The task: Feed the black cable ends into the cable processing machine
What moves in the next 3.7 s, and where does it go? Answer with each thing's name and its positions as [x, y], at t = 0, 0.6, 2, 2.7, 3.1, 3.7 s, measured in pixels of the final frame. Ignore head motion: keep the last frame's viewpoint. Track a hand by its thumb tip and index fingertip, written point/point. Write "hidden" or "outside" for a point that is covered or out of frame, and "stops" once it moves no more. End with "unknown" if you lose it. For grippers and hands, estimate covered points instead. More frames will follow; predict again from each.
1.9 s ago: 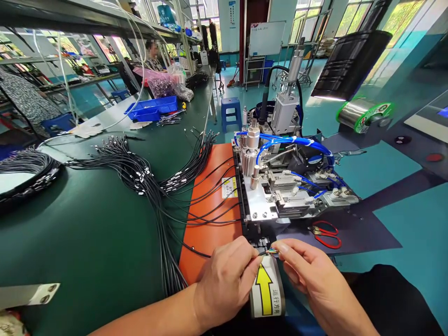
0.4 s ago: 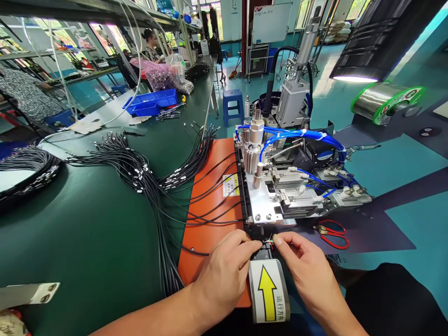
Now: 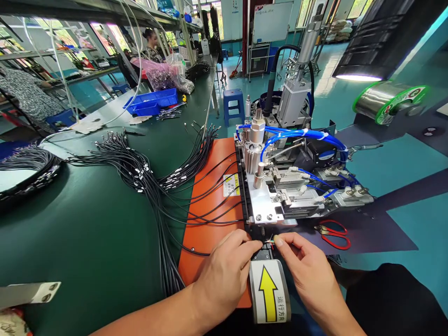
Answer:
right hand: [275, 238]/[270, 239] [276, 238]/[271, 244] [277, 246]/[276, 255] [281, 242]/[277, 239] [277, 239]/[274, 241] [277, 238]/[272, 246]

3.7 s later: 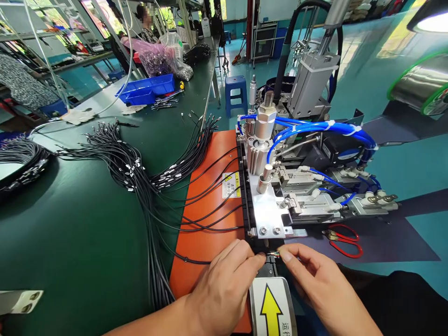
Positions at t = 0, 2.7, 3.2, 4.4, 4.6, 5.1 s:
black cable with colored wire ends: [196, 262] [198, 252] stops
left hand: [254, 269]/[269, 262] [274, 309]/[279, 296] [267, 281]/[273, 274] [258, 272]/[265, 276] stops
right hand: [282, 251]/[275, 257] [280, 305]/[269, 293] [298, 298]/[294, 280] [284, 297]/[275, 269] [283, 299]/[274, 268] [287, 287]/[280, 269]

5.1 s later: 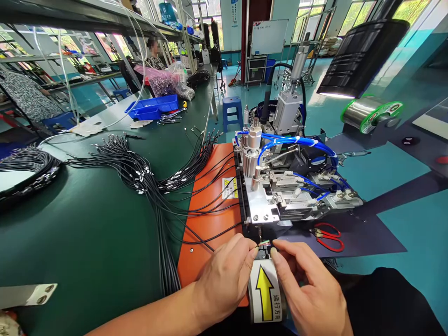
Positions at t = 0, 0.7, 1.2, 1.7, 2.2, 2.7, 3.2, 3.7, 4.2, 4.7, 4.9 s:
left hand: [253, 252]/[258, 258] [253, 253]/[258, 259] [252, 255]/[258, 262] [255, 262]/[260, 270] [257, 268]/[257, 274] [258, 275]/[257, 278] [256, 268]/[260, 276] [261, 275]/[260, 282] [262, 278]/[261, 283] [257, 278]/[260, 284] [261, 267]/[262, 274]
right hand: [275, 259]/[270, 248] [266, 251]/[258, 246] [267, 253]/[259, 251] [270, 253]/[271, 269] [284, 257]/[277, 257] [272, 258]/[277, 274] [285, 248]/[284, 255] [282, 270]/[269, 278] [284, 275]/[271, 286] [282, 248]/[290, 267] [293, 247]/[292, 262]

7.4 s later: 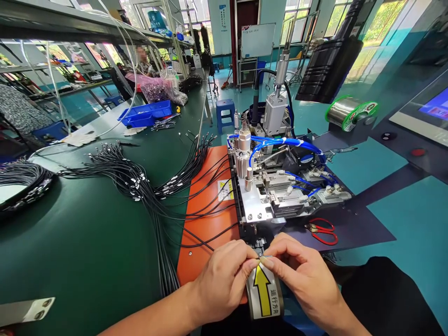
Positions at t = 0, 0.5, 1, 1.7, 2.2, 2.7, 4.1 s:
left hand: [254, 263]/[258, 271] [253, 260]/[257, 270] [254, 264]/[254, 276] [248, 256]/[261, 253] [245, 252]/[260, 248] [241, 250]/[259, 246] [240, 248]/[258, 246]
right hand: [263, 258]/[265, 267] [265, 256]/[264, 264] [267, 265]/[263, 272] [274, 243]/[272, 256] [272, 238]/[270, 249] stops

